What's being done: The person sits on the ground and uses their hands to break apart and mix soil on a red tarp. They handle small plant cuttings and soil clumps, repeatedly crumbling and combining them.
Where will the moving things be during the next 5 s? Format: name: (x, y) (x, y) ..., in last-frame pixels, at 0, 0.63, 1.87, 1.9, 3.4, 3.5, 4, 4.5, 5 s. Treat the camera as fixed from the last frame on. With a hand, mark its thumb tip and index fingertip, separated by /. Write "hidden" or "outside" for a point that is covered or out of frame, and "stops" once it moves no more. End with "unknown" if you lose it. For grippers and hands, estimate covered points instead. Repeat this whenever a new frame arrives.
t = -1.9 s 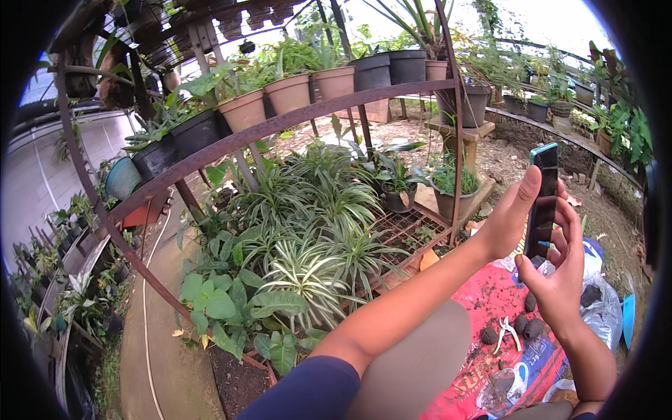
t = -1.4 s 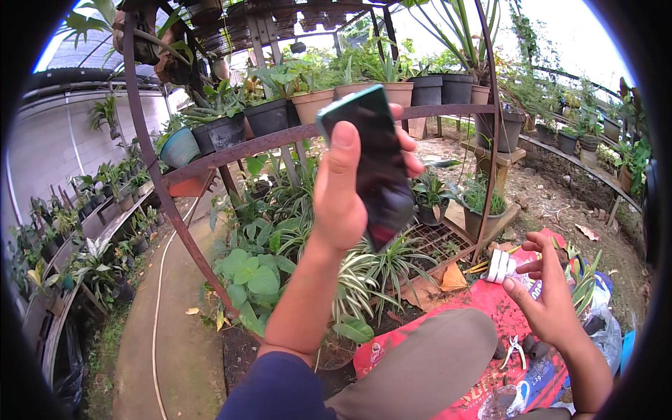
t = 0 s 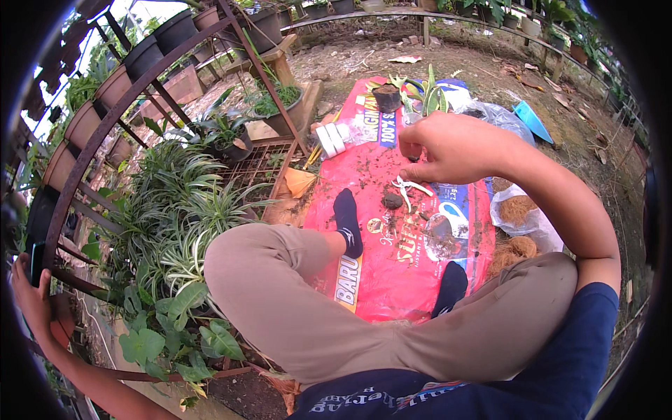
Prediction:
white-handled pruning shears: (405, 188) (405, 188) (405, 188) (405, 188) (414, 190) (417, 199) (457, 205) stops
oval dark soil clump: (416, 174) (416, 174) (416, 174) (416, 174) (416, 174) (416, 174) (416, 174) (413, 173) (392, 177)
left hand: (40, 267)/(23, 256) (147, 273)/(110, 196) (393, 218)/(399, 196) (393, 218)/(399, 197) (389, 211)/(381, 198) (388, 211)/(381, 198) (393, 204)/(392, 192) (415, 180)/(402, 178) (395, 187)/(384, 175)
right hand: (411, 175)/(420, 156) (512, 232)/(515, 203) (413, 219)/(416, 208) (412, 217)/(416, 208) (417, 187)/(422, 185) (421, 189)/(424, 185) (470, 205)/(479, 200) (430, 193)/(439, 174) (432, 175)/(435, 175)

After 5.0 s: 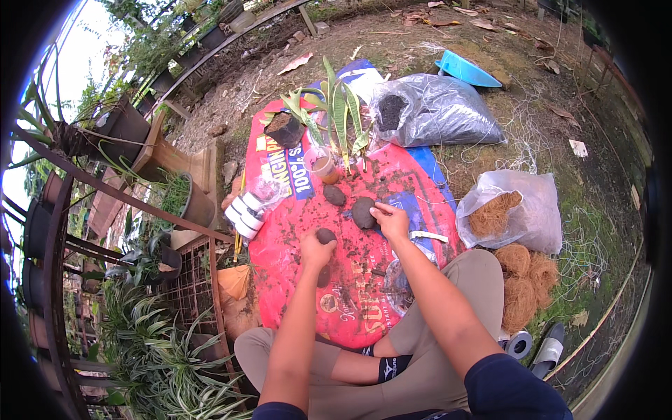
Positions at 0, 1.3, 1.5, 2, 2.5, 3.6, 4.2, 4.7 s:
round crumbly soil clump: (323, 275) (323, 275) (323, 275) (323, 275) (330, 277) (316, 263) (315, 262) (328, 262)
oval dark soil clump: (326, 236) (285, 270) (286, 271) (296, 274) (305, 276) stops
left hand: (334, 244)/(317, 232) (300, 277)/(282, 260) (298, 277)/(280, 261) (324, 273)/(318, 259) (337, 280)/(324, 264) (311, 259)/(315, 253) (323, 263)/(312, 253) (327, 264)/(318, 258)
right hand: (371, 210)/(375, 205) (354, 255)/(355, 242) (357, 279)/(358, 272) (353, 277)/(355, 270) (346, 281)/(347, 270) (340, 264)/(342, 259) (351, 254)/(351, 242) (344, 263)/(344, 246)

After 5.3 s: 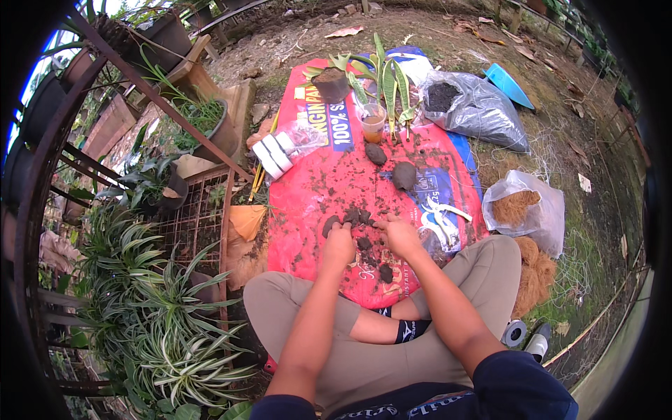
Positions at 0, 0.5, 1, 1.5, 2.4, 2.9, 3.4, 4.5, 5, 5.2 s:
round crumbly soil clump: (358, 217) (358, 217) (358, 217) (358, 217) (360, 216) (353, 216) (362, 209) (357, 212) (329, 204) (332, 203)
left hand: (351, 241)/(348, 222) (347, 233)/(342, 210) (340, 227)/(338, 209) (284, 221)/(277, 209) (356, 227)/(350, 208) (347, 211)/(345, 205) (358, 200)/(359, 193) (361, 213)/(356, 204) (331, 205)/(323, 199) (333, 206)/(326, 199)
right hand: (383, 237)/(377, 224) (372, 238)/(362, 224) (382, 242)/(375, 234) (412, 164)/(414, 160) (368, 226)/(361, 208) (364, 215)/(367, 194) (359, 219)/(363, 200) (373, 216)/(373, 216) (369, 225)/(371, 219) (355, 229)/(360, 218)

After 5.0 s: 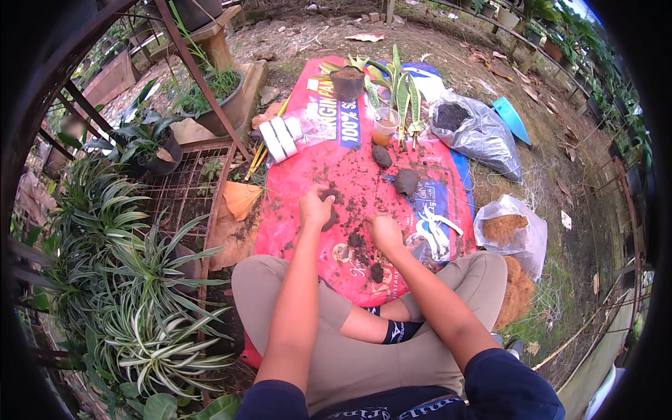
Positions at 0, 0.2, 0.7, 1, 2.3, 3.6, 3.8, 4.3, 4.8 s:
round crumbly soil clump: (330, 196) (333, 196) (340, 202) hidden hidden (343, 210) stops
left hand: (332, 198)/(325, 191) (333, 199)/(328, 191) (343, 205)/(338, 196) (340, 208)/(340, 202) (355, 216)/(356, 208) (351, 227)/(352, 221) (352, 224)/(353, 217) (282, 190)/(276, 182) (253, 186)/(249, 182)
right hand: (365, 225)/(367, 219) (350, 227)/(356, 216) (380, 210)/(381, 210) (389, 182)/(389, 187) (400, 212)/(399, 205) (399, 245)/(400, 244) (404, 240)/(405, 239) (426, 183)/(428, 183) (345, 224)/(342, 218)

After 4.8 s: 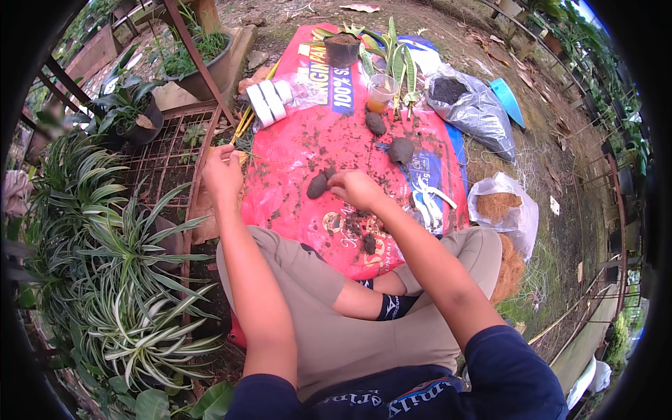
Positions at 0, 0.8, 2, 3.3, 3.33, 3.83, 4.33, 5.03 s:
left hand: (232, 155)/(227, 151) (308, 238)/(302, 229) (367, 240)/(372, 222) (364, 219)/(338, 203) (367, 219)/(338, 201) (331, 210)/(322, 196) (342, 208)/(329, 190) (344, 186)/(325, 170)
right hand: (329, 193)/(326, 187) (378, 220)/(376, 213) (389, 222)/(384, 216) (384, 203)/(385, 200) (382, 204)/(383, 201) (358, 194)/(358, 188) (356, 191)/(358, 189) (371, 211)/(364, 199)

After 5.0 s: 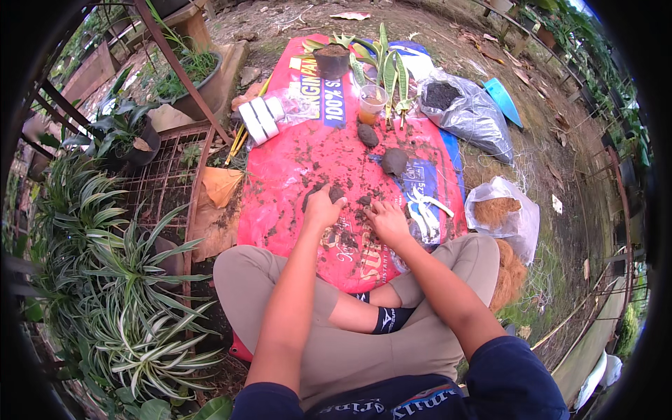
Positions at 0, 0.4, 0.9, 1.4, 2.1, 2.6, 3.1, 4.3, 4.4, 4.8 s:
round crumbly soil clump: (335, 193) (340, 189) (340, 190) (345, 198) (349, 201) (350, 202) (328, 178) (275, 179) (284, 175) (287, 181)
left hand: (344, 200)/(326, 184) (348, 192)/(331, 181) (349, 195)/(331, 182) (353, 204)/(339, 189) (353, 207)/(343, 190) (354, 207)/(344, 190) (333, 183)/(320, 166) (287, 182)/(278, 172) (292, 182)/(282, 171) (296, 187)/(282, 173)
right hand: (372, 224)/(365, 212) (373, 222)/(375, 201) (365, 254)/(379, 228) (366, 260)/(371, 238) (396, 231)/(392, 222) (384, 244)/(371, 230) (390, 233)/(388, 230) (415, 188)/(416, 189) (419, 193)/(420, 192) (395, 227)/(392, 224)

